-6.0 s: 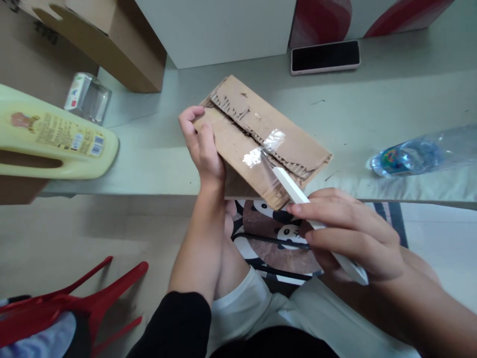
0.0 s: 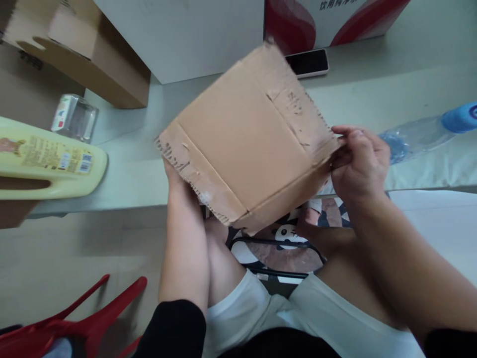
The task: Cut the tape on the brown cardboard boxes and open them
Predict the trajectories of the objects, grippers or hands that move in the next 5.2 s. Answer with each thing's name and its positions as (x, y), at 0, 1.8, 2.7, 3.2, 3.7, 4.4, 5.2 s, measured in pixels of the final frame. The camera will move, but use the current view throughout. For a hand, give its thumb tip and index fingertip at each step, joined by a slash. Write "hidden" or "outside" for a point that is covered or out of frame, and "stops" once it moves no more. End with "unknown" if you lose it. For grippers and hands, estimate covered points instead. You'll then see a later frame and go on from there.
brown cardboard box: (250, 144) outside hidden hidden hidden hidden hidden
brown cardboard box: (93, 58) (93, 58) (93, 58) (93, 58) (118, 82) (255, 141) (242, 143)

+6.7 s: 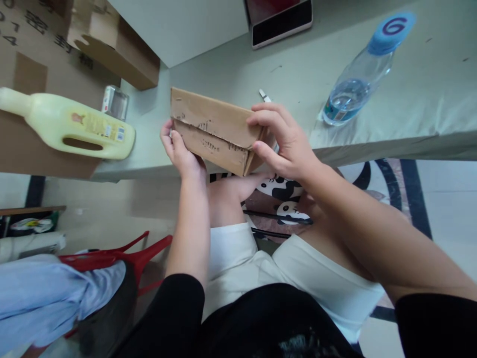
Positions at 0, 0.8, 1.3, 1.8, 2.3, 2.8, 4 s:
brown cardboard box: (216, 132) (218, 125) (224, 109) (225, 121) (225, 121) (255, 107) (260, 117)
white utility knife: (265, 97) (265, 97) (265, 97) (265, 97) (274, 105) (254, 64) (257, 99)
left hand: (172, 130)/(167, 125) (200, 139)/(205, 133) (208, 142)/(227, 137) (222, 145)/(231, 127) (222, 151)/(233, 133) (279, 147)/(281, 121) (232, 128)/(233, 107)
right hand: (252, 147)/(241, 125) (238, 176)/(215, 169) (257, 136)/(253, 96) (267, 119)/(255, 112) (281, 114)/(276, 101) (269, 74)/(256, 67) (263, 113)/(260, 104)

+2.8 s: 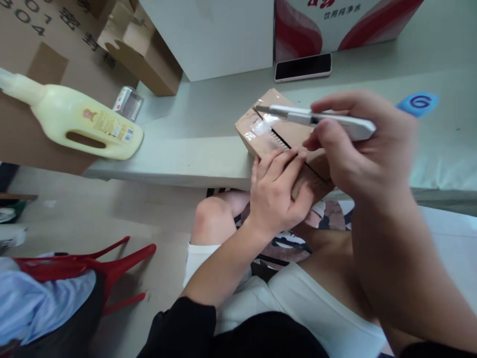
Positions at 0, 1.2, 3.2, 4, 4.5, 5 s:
brown cardboard box: (282, 139) (282, 145) (258, 186) (245, 149) (256, 148) (255, 152)
white utility knife: (317, 119) (295, 140) (290, 130) stops
left hand: (308, 183)/(311, 159) (258, 155)/(259, 134) (221, 170)/(229, 163) (193, 151)/(187, 152) (204, 165)/(213, 164) (204, 163)/(203, 166)
right hand: (320, 125)/(305, 114) (296, 149)/(292, 139) (295, 146)/(283, 160) (298, 140)/(282, 157) (286, 144)/(283, 163) (306, 137)/(298, 148)

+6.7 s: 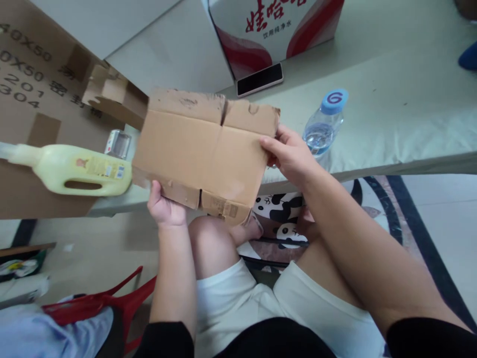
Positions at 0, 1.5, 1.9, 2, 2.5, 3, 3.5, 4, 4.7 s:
brown cardboard box: (205, 154) hidden hidden outside hidden hidden hidden hidden hidden
brown cardboard box: (118, 97) (118, 97) (118, 97) (118, 97) (118, 97) (118, 97) (105, 139) (189, 160) (211, 147)
left hand: (156, 175)/(163, 169) (195, 141)/(194, 133) (206, 133)/(204, 126) (206, 131)/(204, 123) (180, 140)/(176, 132) (144, 163)/(139, 160) (131, 186)/(133, 186) (131, 158)/(144, 148) (170, 151)/(170, 146)

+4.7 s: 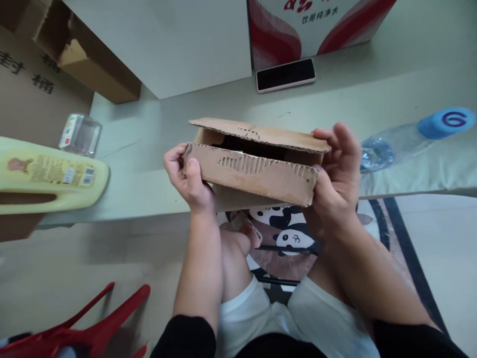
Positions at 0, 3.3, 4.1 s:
brown cardboard box: (255, 161) (232, 176) hidden
white utility knife: (291, 156) (291, 156) (345, 136)

